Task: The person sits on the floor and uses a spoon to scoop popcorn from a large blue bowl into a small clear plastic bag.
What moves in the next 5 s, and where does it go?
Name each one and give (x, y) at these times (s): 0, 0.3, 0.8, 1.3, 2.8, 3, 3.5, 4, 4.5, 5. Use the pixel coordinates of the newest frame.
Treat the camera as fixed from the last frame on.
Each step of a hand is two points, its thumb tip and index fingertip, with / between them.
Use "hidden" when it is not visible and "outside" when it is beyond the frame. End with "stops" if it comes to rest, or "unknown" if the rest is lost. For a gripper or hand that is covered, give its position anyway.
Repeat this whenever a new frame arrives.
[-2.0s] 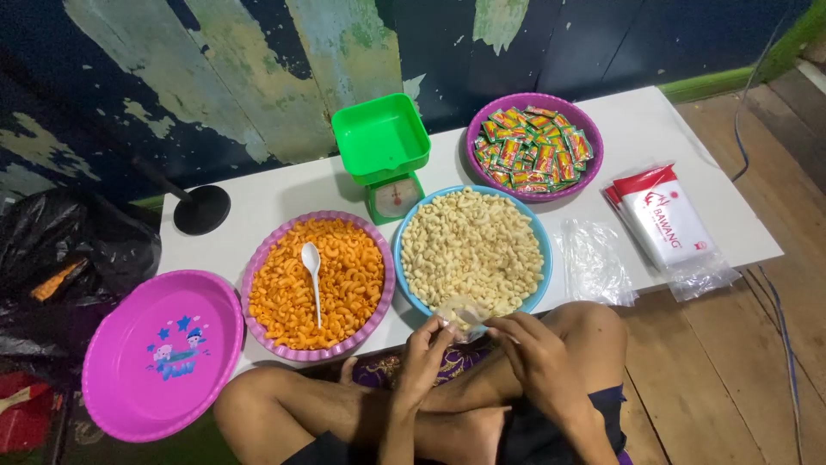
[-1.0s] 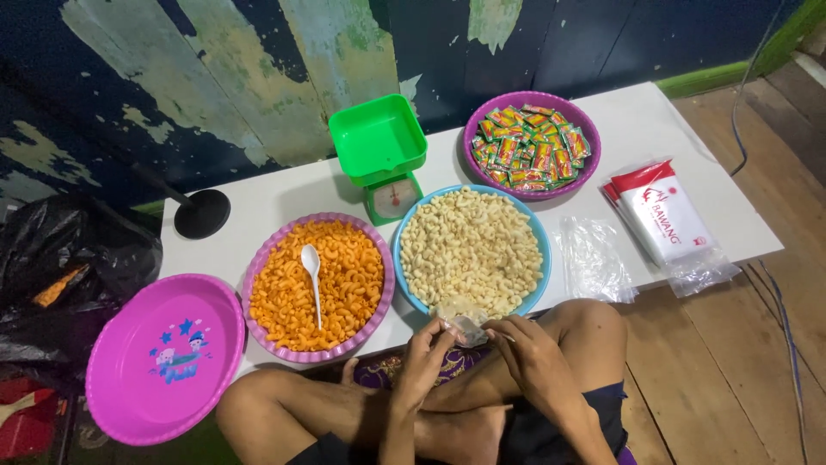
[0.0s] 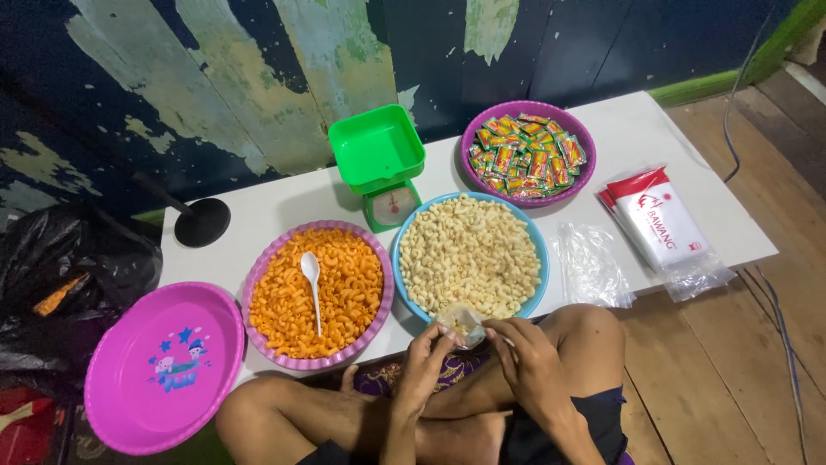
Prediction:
white plastic spoon: (488, 332) (488, 327) (496, 330) (492, 331) (532, 280) stops
left hand: (455, 334)/(464, 343) (456, 333)/(464, 342) (453, 332)/(461, 339) (457, 333)/(466, 341) (449, 329)/(456, 334) (449, 330)/(456, 329) (448, 327)/(456, 333) (443, 328)/(453, 327) (441, 323)/(451, 329) (441, 327)/(446, 331)
right hand: (490, 337)/(486, 325) (491, 332)/(487, 320) (500, 339)/(497, 329) (495, 345)/(487, 327) (553, 281)/(535, 276) (555, 280)/(538, 277) (553, 282)/(536, 279) (544, 277)/(532, 275) (549, 273)/(534, 269) (558, 277)/(542, 274)

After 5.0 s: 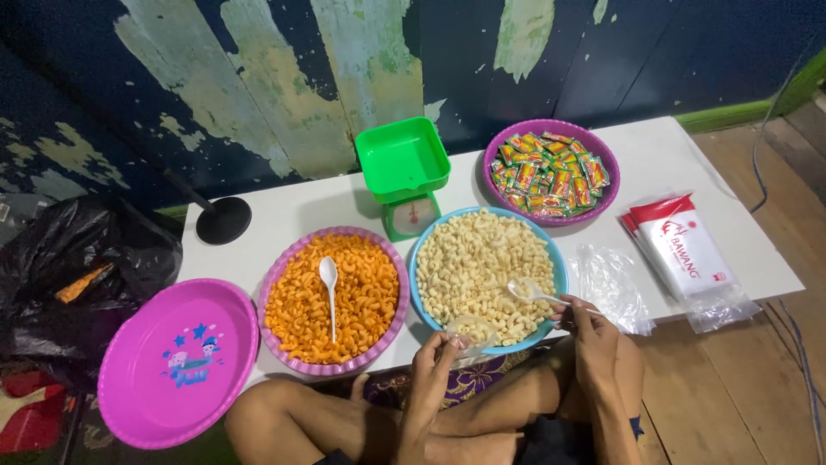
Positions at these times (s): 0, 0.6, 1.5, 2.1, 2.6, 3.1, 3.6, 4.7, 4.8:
white plastic spoon: (550, 298) (529, 331) (506, 358) (504, 356) (510, 350) (588, 317) (543, 313) stops
left hand: (456, 344)/(460, 349) (455, 343)/(460, 348) (466, 355)/(475, 358) (465, 349)/(477, 355) (463, 347)/(474, 355) stops
right hand: (577, 302)/(560, 298) (561, 330)/(539, 331) (513, 370)/(507, 355) (509, 368)/(501, 351) (516, 363)/(509, 348) (617, 322)/(596, 318) (564, 311)/(544, 311) (574, 314)/(555, 312) (572, 314)/(553, 313)

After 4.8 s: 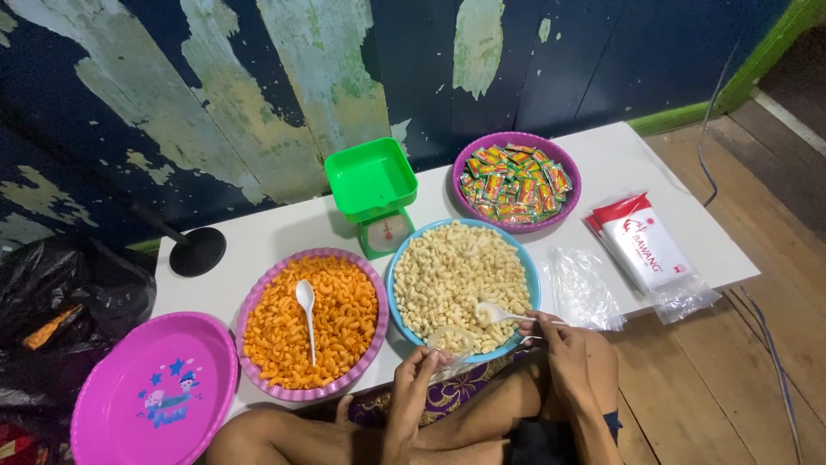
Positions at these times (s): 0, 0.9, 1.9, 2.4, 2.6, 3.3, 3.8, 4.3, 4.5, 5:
white plastic spoon: (518, 318) (530, 320) (485, 349) (478, 356) (483, 357) (480, 354) (471, 356) stops
right hand: (543, 316)/(526, 317) (556, 319)/(536, 321) (496, 363)/(484, 347) (486, 369)/(474, 353) (489, 369)/(480, 356) (487, 364)/(478, 351) stops

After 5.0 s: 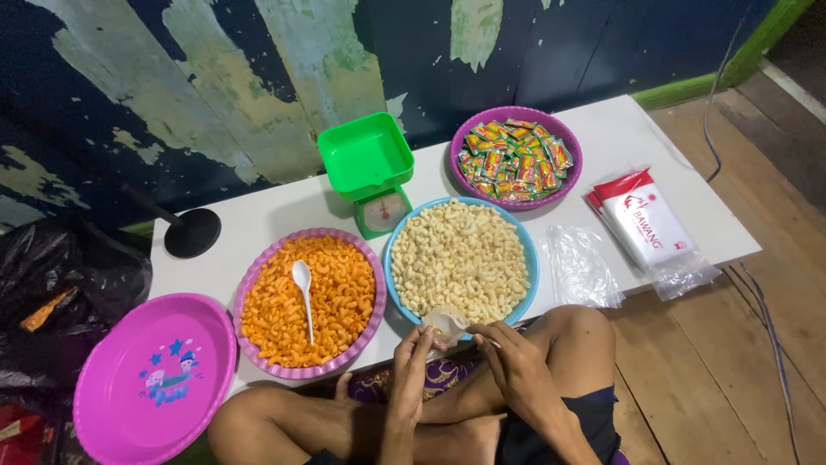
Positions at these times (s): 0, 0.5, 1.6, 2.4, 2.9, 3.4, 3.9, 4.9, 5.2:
white plastic spoon: (470, 333) (467, 333) (478, 333) (475, 330) (474, 339) (481, 337) (528, 293) stops
right hand: (478, 342)/(469, 332) (475, 340)/(468, 333) (484, 344)/(479, 333) (483, 351)/(472, 332) (482, 354)/(471, 340) (491, 351)/(483, 340) (541, 289)/(535, 288) (537, 290)/(523, 290) (542, 293)/(526, 294)

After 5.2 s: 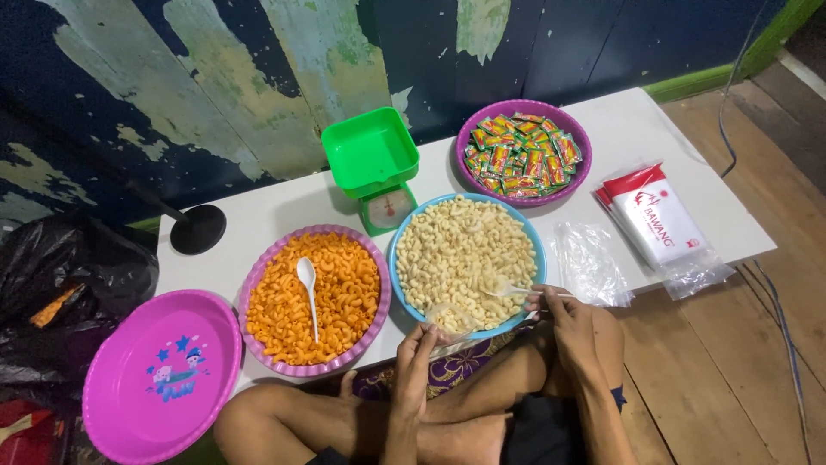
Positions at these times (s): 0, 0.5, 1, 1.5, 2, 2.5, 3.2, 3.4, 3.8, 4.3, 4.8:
white plastic spoon: (529, 292) (530, 293) (527, 294) (531, 289) (518, 293) (519, 292) (478, 332) (490, 330) (480, 335) stops
right hand: (548, 289)/(532, 290) (548, 292)/(532, 291) (550, 294)/(532, 293) (560, 289)/(541, 291) (538, 293)/(524, 292) (544, 294)/(528, 290) (486, 346)/(472, 330) (501, 345)/(490, 333) (484, 342)/(475, 331) stops

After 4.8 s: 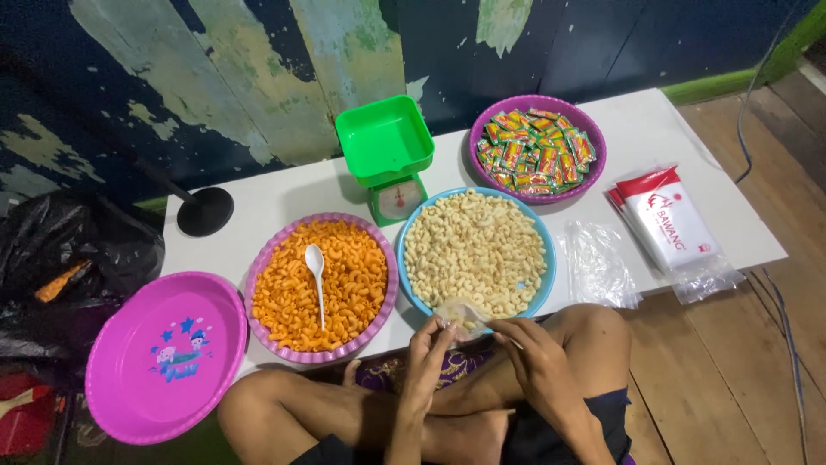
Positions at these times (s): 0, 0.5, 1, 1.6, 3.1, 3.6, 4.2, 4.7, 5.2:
white plastic spoon: (493, 331) (492, 321) (498, 329) (491, 328) (543, 287) (543, 286) (522, 311) (497, 320) (493, 330)
right hand: (499, 342)/(490, 324) (502, 349)/(487, 326) (506, 346)/(492, 327) (509, 342)/(500, 324) (558, 290)/(543, 285) (562, 292)/(546, 285) (553, 315)/(529, 310) (514, 349)/(498, 332) (504, 353)/(488, 335)

